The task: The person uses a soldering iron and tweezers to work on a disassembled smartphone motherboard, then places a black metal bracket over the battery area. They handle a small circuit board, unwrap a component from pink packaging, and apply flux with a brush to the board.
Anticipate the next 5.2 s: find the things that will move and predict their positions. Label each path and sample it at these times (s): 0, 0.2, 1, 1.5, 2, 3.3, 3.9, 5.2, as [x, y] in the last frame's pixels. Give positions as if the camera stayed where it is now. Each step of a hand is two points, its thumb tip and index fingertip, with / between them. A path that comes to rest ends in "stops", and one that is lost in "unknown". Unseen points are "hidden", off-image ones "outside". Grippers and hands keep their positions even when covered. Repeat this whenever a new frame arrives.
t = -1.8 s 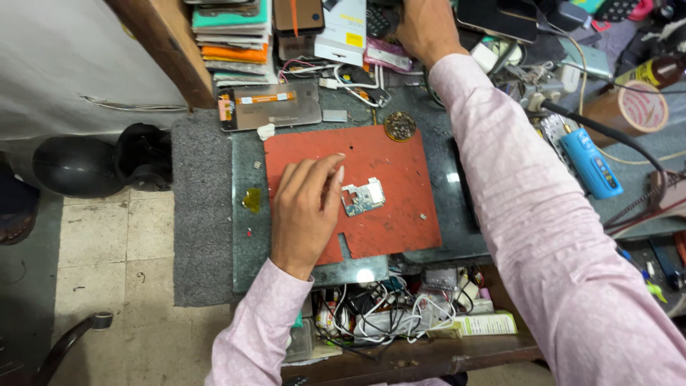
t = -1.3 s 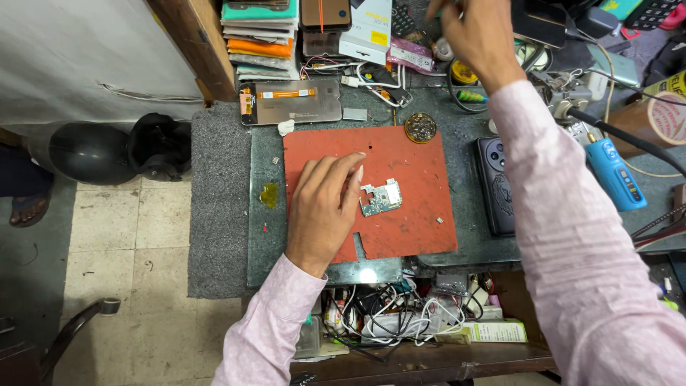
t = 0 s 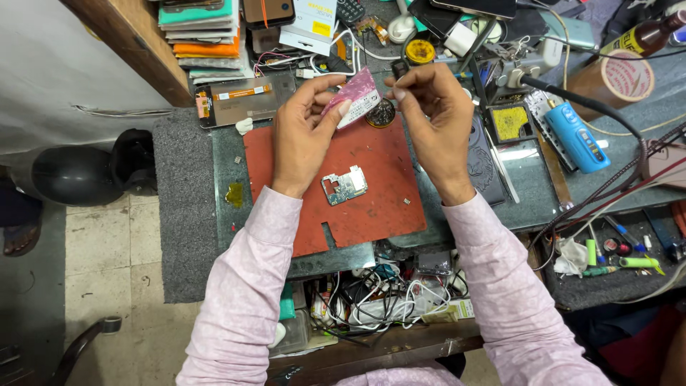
pink bubble-wrap pouch with white label: [355, 99] [350, 102] [347, 103] [352, 116] [353, 122] [352, 137] [343, 128] [352, 118]
small black camera module: [399, 70] [395, 70] [378, 99] [374, 105] [373, 103] hidden hidden hidden
left hand: [348, 106]/[342, 79] [347, 107]/[342, 86] [347, 110]/[347, 97] [363, 125]/[348, 87] [350, 108]/[349, 104] [352, 108]/[353, 102] [339, 98]/[348, 96] [361, 125]/[351, 70]
right hand: [398, 88]/[402, 82] [403, 87]/[402, 82] [394, 99]/[390, 86] [387, 102]/[383, 89] [385, 104]/[386, 90] [365, 114]/[370, 110] [361, 123]/[371, 96] [373, 110]/[393, 99]

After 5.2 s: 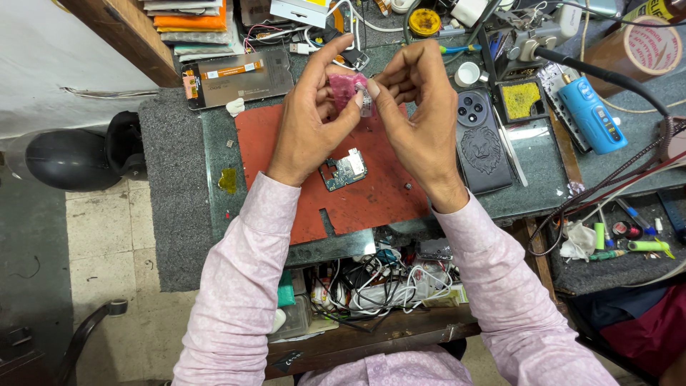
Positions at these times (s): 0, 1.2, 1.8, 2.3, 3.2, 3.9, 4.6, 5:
pink bubble-wrap pouch with white label: [349, 93] [362, 88] [354, 92] [360, 92] [373, 86] [374, 87] [383, 93] [386, 97]
left hand: [359, 102]/[346, 39] [351, 83]/[354, 73] [346, 79]/[343, 77] [352, 82]/[345, 48] [372, 102]/[365, 60] [351, 79]/[355, 56] [362, 88]/[366, 70] [363, 91]/[359, 86]
right hand: [372, 85]/[394, 72] [375, 82]/[381, 78] [373, 87]/[375, 87] [379, 79]/[384, 77] [386, 74]/[393, 54] [386, 77]/[390, 49] [399, 71]/[387, 66] [398, 75]/[386, 70]

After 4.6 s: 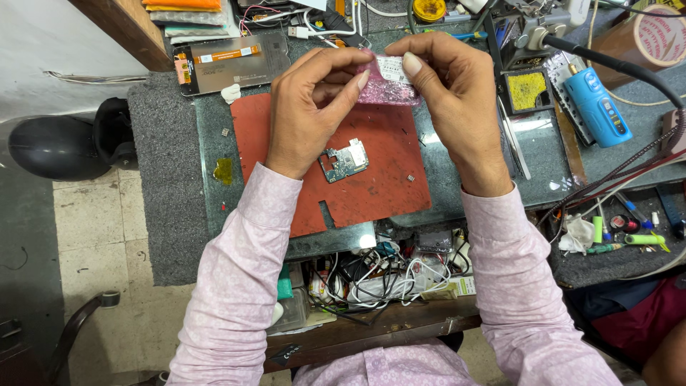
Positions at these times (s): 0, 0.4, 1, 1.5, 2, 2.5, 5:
pink bubble-wrap pouch with white label: [387, 81] [389, 85] [381, 81] [378, 87] [379, 98] [373, 99] hidden
left hand: [365, 76]/[369, 57] [365, 79]/[361, 74] [357, 69]/[348, 40] [351, 68]/[360, 53] [366, 76]/[369, 65] [361, 76]/[361, 73] [300, 36]/[306, 23]
right hand: [404, 58]/[391, 52] [403, 62]/[391, 57] [390, 74]/[390, 53] [389, 74]/[384, 60] [389, 80]/[377, 78] [373, 88]/[398, 55] unknown

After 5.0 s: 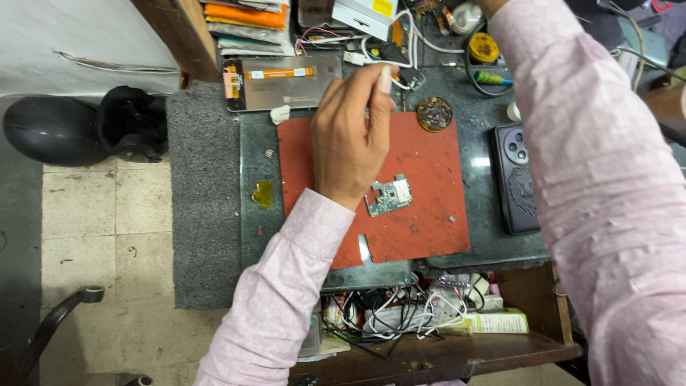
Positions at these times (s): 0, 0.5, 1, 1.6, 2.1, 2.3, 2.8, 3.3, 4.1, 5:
phone circuit board with silver shield: [388, 196] [388, 196] [396, 202] [403, 197] [405, 203] [406, 202] [403, 198] [406, 202] stops
green and blue toothbrush: [494, 78] [494, 78] [494, 78] [494, 78] [494, 78] [494, 78] [531, 159] [478, 238] [423, 222] [426, 223]
left hand: [386, 83]/[392, 69] [395, 119]/[393, 109] [395, 236]/[388, 197] [399, 227]/[397, 184] [405, 231]/[400, 195] [406, 232]/[399, 196] [393, 225]/[393, 185] [395, 230]/[400, 184] outside outside/[571, 368]

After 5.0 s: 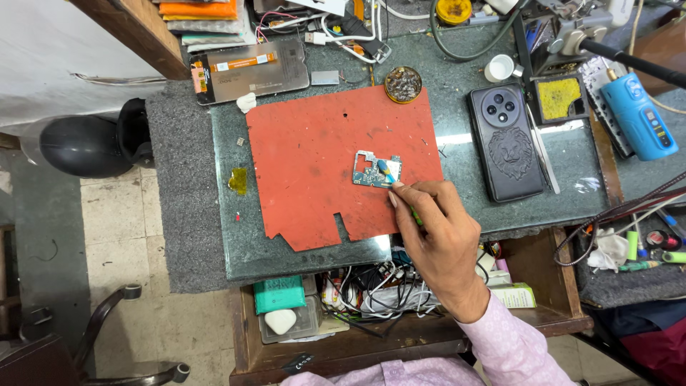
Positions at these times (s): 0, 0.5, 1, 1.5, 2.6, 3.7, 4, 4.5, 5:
phone circuit board with silver shield: [377, 170] [374, 170] [372, 174] [370, 174] [372, 175] [377, 190] [377, 191] [372, 190] [369, 189]
green and blue toothbrush: [401, 193] [401, 193] [393, 202] [386, 190] [393, 196] [415, 215] [410, 211] [398, 210] [391, 198]
left hand: [428, 374]/[466, 305] [364, 188]/[369, 135] [366, 206]/[355, 152] [360, 200]/[351, 153] [360, 201]/[353, 157] [358, 221]/[374, 159] [374, 220]/[370, 157] [371, 222]/[360, 153] [370, 221]/[359, 154]
right hand: [394, 198]/[399, 188] [398, 198]/[400, 176] [394, 208]/[393, 188] [385, 196]/[382, 179] [393, 202]/[389, 183] [412, 218]/[414, 194] [406, 214]/[409, 187] [394, 212]/[392, 187] [388, 201]/[386, 176]

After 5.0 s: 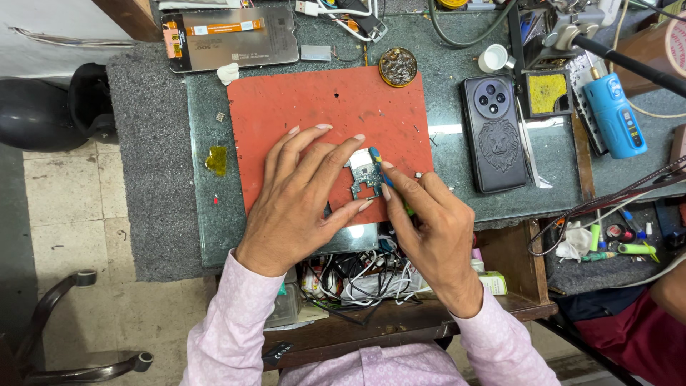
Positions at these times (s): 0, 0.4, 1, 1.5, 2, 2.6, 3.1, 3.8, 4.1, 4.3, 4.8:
green and blue toothbrush: [390, 186] [392, 197] [389, 194] [378, 201] [372, 205] [385, 200] [374, 210] [371, 211] [380, 200] [379, 201] [387, 197]
right hand: [387, 188]/[386, 162] [392, 206]/[389, 179] [388, 204]/[385, 177] [378, 215]/[375, 186] [369, 215]/[367, 191] [380, 212]/[379, 187] [374, 224]/[368, 195] [370, 226]/[364, 199] [376, 214]/[375, 193] [375, 214]/[372, 188] [381, 208]/[380, 180]

